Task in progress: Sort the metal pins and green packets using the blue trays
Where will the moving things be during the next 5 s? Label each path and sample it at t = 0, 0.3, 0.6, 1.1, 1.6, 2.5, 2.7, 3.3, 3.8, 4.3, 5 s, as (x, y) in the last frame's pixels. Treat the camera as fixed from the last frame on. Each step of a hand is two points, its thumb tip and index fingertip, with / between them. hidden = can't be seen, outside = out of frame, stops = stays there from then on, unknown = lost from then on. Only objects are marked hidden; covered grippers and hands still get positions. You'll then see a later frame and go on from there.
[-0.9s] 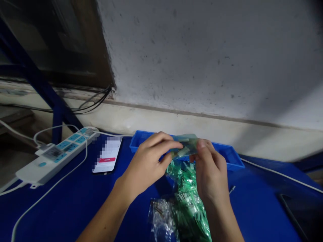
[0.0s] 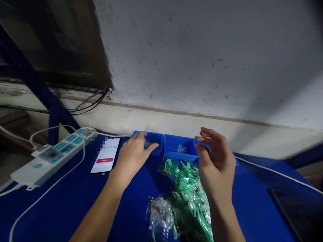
green plastic packet: (168, 167) (168, 167) (171, 167) (175, 160) (183, 153) (186, 141) (184, 145) (191, 142) (211, 161) (171, 156) (172, 170)
left hand: (157, 143)/(150, 137) (172, 167)/(160, 169) (168, 174)/(164, 163) (166, 162)/(171, 159) (168, 147)/(177, 143) (175, 153)/(181, 157) (174, 158)/(178, 158) (183, 153)/(182, 150) (191, 173)/(206, 181) (162, 155)/(170, 162) (165, 172)/(165, 168)
right hand: (200, 148)/(200, 132) (202, 145)/(201, 130) (199, 146)/(197, 132) (184, 147)/(179, 149) (191, 147)/(188, 147) (195, 141)/(189, 149) (185, 145)/(184, 144) (205, 161)/(193, 154) (249, 164)/(217, 166) (186, 169)/(173, 161) (189, 174)/(184, 168)

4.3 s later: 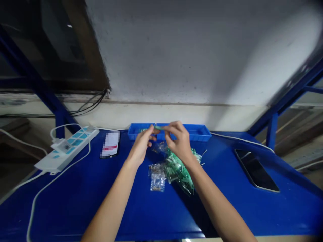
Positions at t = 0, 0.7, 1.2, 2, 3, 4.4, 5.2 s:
green plastic packet: (159, 128) (164, 145) (163, 149) (166, 154) (143, 130) stops
left hand: (152, 124)/(159, 132) (158, 145)/(158, 144) (156, 151)/(162, 152) (162, 154)/(166, 152) (155, 148)/(151, 144) (158, 147)/(160, 146) (160, 144)/(161, 148)
right hand: (168, 132)/(160, 128) (173, 141)/(171, 141) (168, 151)/(164, 146) (168, 148)/(166, 151) (167, 151)/(164, 150) (167, 149)/(164, 151) (169, 153)/(163, 151)

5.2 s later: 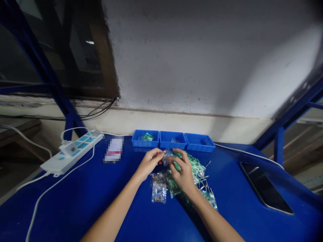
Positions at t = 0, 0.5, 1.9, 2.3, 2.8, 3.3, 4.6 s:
clear bag of metal pins: (168, 157) (177, 145) (172, 139) stops
left hand: (164, 152)/(165, 157) (163, 151)/(165, 152) (161, 157)/(161, 159) stops
right hand: (173, 162)/(167, 160) (178, 143)/(179, 140) (171, 157)/(170, 157) (172, 157)/(170, 157) (171, 158)/(170, 158) (171, 156)/(170, 157) (173, 156)/(171, 157)

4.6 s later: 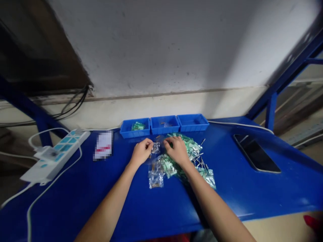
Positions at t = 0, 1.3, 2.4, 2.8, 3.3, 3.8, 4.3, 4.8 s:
left hand: (152, 144)/(153, 146) (154, 145)/(156, 145) (154, 147)/(156, 146) (154, 145)/(156, 145) (155, 143)/(155, 142) (157, 146)/(160, 141) (154, 144)/(159, 145) (153, 147)/(155, 146)
right hand: (165, 142)/(164, 143) (168, 142)/(166, 143) (167, 144)/(166, 145) (167, 144)/(166, 144) (168, 139)/(166, 140) (165, 142)/(165, 140) (163, 147)/(162, 148) (161, 150)/(162, 151)

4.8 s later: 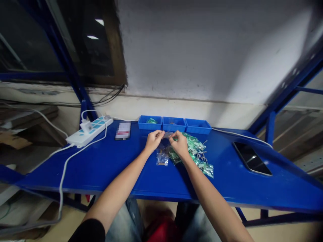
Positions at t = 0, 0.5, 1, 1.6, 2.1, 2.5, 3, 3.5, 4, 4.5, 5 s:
clear bag of metal pins: (168, 135) (168, 131) (167, 136) (171, 134) (169, 136) (169, 134) (169, 137) (167, 135) (166, 134) (167, 136) (208, 119)
left hand: (164, 133)/(165, 134) (163, 134)/(165, 130) (165, 137)/(168, 135) (169, 136)/(168, 138) (165, 132)/(168, 133) (166, 135)/(167, 132) (164, 136)/(167, 138) (162, 135)/(164, 131) (163, 136)/(163, 132) (160, 135)/(163, 135) (157, 140)/(160, 139)
right hand: (170, 137)/(170, 138) (173, 133)/(173, 129) (168, 134)/(168, 136) (172, 135)/(174, 129) (171, 136)/(169, 135) (172, 137)/(168, 135) (169, 133)/(171, 130) (169, 135)/(169, 134) (168, 137)/(167, 133) (167, 136)/(167, 130) (205, 117)/(205, 117)

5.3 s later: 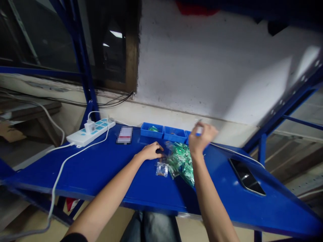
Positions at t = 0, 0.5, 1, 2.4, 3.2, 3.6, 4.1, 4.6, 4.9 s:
clear bag of metal pins: (198, 125) (173, 132) stops
clear bag of metal pins: (164, 155) (159, 147) (165, 142) (166, 144) (164, 142) (164, 145) (165, 144) (169, 143) (164, 143)
left hand: (163, 156)/(163, 151) (156, 145)/(159, 143) (158, 140)/(158, 137) (164, 142)/(164, 142) (162, 144)/(161, 138) (162, 146)/(163, 144) (163, 145)/(165, 143) (162, 144)/(162, 143) (161, 139)/(164, 147)
right hand: (195, 129)/(196, 125) (165, 145)/(165, 144) (169, 142)/(169, 145) (170, 143)/(168, 143) (170, 145)/(167, 142) (168, 145)/(165, 145) (168, 144)/(166, 144) (171, 144)/(170, 136) (170, 144)/(166, 143)

